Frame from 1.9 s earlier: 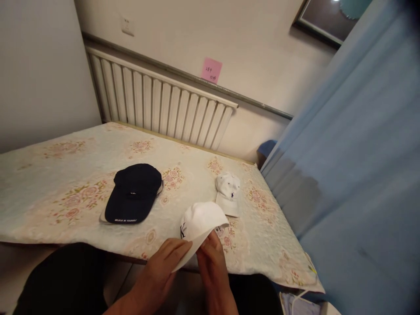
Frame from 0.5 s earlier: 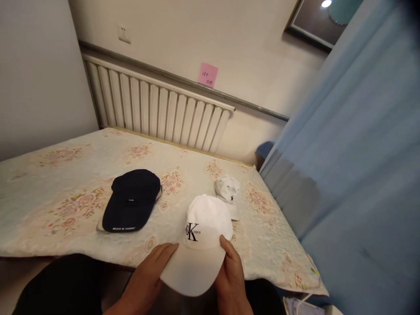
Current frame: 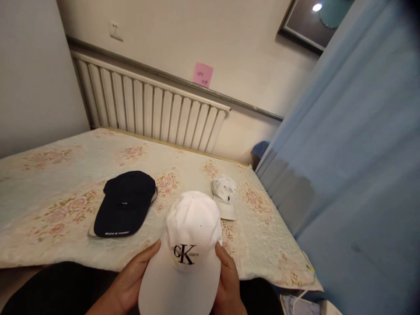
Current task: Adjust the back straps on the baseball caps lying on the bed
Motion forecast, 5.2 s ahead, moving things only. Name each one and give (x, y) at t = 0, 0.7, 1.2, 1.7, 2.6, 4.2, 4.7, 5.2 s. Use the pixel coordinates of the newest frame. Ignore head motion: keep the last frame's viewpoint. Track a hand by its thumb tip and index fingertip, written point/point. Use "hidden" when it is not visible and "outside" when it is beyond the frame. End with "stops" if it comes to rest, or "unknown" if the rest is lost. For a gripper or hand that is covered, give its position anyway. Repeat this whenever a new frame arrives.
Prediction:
white CK logo baseball cap: (186, 249) (181, 256) (180, 256) (178, 263) (181, 257) (159, 269) (158, 270) (187, 227)
left hand: (168, 244)/(184, 247) (163, 235)/(186, 244) (163, 235)/(187, 244) (161, 231)/(185, 236) (166, 233)/(177, 227) unknown
right hand: (214, 238)/(200, 235) (208, 241)/(197, 237) (210, 242)/(192, 241) (213, 240)/(191, 240) (210, 246)/(202, 240) (195, 276)/(188, 267) (195, 275)/(188, 268) (211, 247)/(206, 236)

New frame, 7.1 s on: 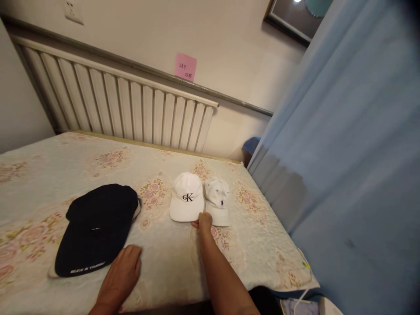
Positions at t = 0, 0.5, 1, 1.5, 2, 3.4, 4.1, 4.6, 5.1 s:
dark navy baseball cap: (97, 227) (97, 227) (97, 227) (97, 227) (97, 227) (111, 200) (173, 253) (166, 288) (166, 295)
left hand: (139, 259)/(142, 258) (137, 259)/(143, 257) (138, 259)/(143, 256) (133, 270)/(135, 270) (94, 277)/(94, 279) (94, 243)/(88, 240) (157, 301)/(156, 295) (143, 279)/(156, 261) (148, 282)/(161, 270)
right hand: (198, 208)/(199, 207) (202, 221)/(201, 217) (202, 244)/(197, 241) (200, 252)/(193, 250) (199, 253)/(193, 249) (197, 254)/(192, 251) (197, 254)/(194, 244) (194, 274)/(190, 258) (194, 277)/(190, 263)

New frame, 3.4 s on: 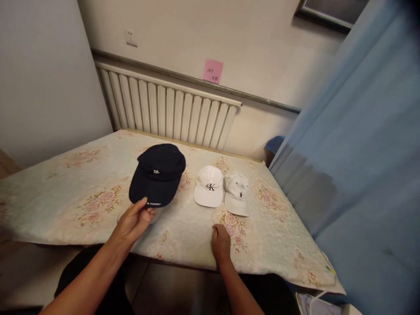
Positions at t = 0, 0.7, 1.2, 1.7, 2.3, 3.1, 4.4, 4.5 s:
dark navy baseball cap: (158, 174) (198, 222) (193, 245) (193, 250) (193, 260) (196, 257) (193, 270) (193, 271)
left hand: (150, 199)/(146, 197) (188, 248)/(187, 245) (178, 233)/(186, 224) (182, 235)/(190, 231) (183, 239)/(189, 232) (177, 229)/(180, 226) (173, 235)/(181, 231) (173, 235)/(181, 231)
right hand: (217, 230)/(212, 227) (218, 226)/(216, 219) (215, 239)/(212, 228) (215, 241)/(212, 231) (219, 241)/(212, 237) (229, 234)/(225, 225) (231, 246)/(222, 237) (231, 248)/(223, 240)

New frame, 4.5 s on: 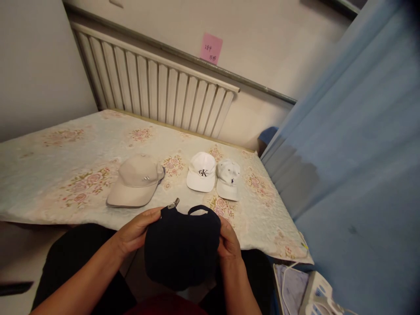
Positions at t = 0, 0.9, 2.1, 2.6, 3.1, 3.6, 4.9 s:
dark navy baseball cap: (182, 247) (186, 213) (190, 230) (191, 232) (190, 234) (192, 229) (192, 228)
left hand: (163, 215)/(172, 211) (179, 193)/(177, 194) (196, 218)/(195, 219) (198, 222)/(200, 218) (197, 218)/(196, 218) (189, 215)/(188, 211) (186, 215)/(186, 210)
right hand: (219, 226)/(212, 219) (215, 198)/(218, 195) (201, 214)/(200, 212) (201, 216)/(203, 220) (199, 215)/(201, 218) (208, 207)/(207, 204) (205, 205)/(204, 214)

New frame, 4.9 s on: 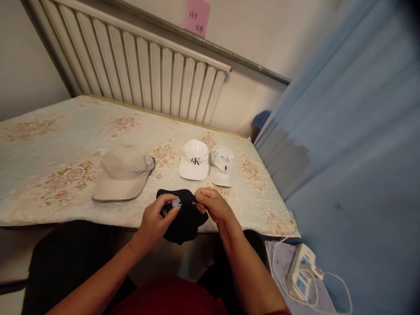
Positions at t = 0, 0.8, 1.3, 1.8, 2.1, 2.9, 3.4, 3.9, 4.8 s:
dark navy baseball cap: (183, 218) (182, 219) (182, 219) (182, 219) (180, 221) (180, 222) (180, 223) (176, 224) (174, 224)
left hand: (177, 205)/(177, 200) (177, 208)/(178, 201) (178, 209)/(179, 203) (178, 210)/(179, 205) (180, 210)/(179, 205) (184, 211)/(183, 209) (183, 209)/(181, 209) (181, 211)/(182, 205) (180, 208)/(173, 213)
right hand: (195, 194)/(195, 203) (191, 199)/(193, 209) (190, 200)/(192, 210) (190, 202)/(190, 209) (185, 205)/(186, 211) (184, 206)/(185, 212) (185, 206)/(181, 200) (183, 212)/(181, 204) (187, 214)/(183, 210)

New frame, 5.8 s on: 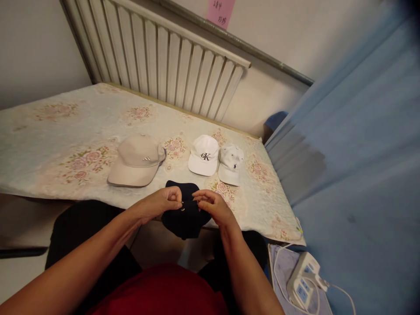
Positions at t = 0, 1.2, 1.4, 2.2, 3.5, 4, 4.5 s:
dark navy baseball cap: (185, 214) (185, 215) (185, 215) (187, 216) (187, 216) (188, 205) (204, 179)
left hand: (186, 205)/(178, 204) (185, 208)/(186, 201) (187, 207)/(187, 200) (188, 209)/(190, 204) (189, 210)/(188, 206) (189, 194)/(185, 194) (199, 182)/(203, 169)
right hand: (197, 205)/(194, 196) (192, 213)/(190, 201) (194, 210)/(190, 204) (193, 206)/(196, 204) (193, 202)/(195, 201) (195, 218)/(194, 218) (188, 211)/(191, 197)

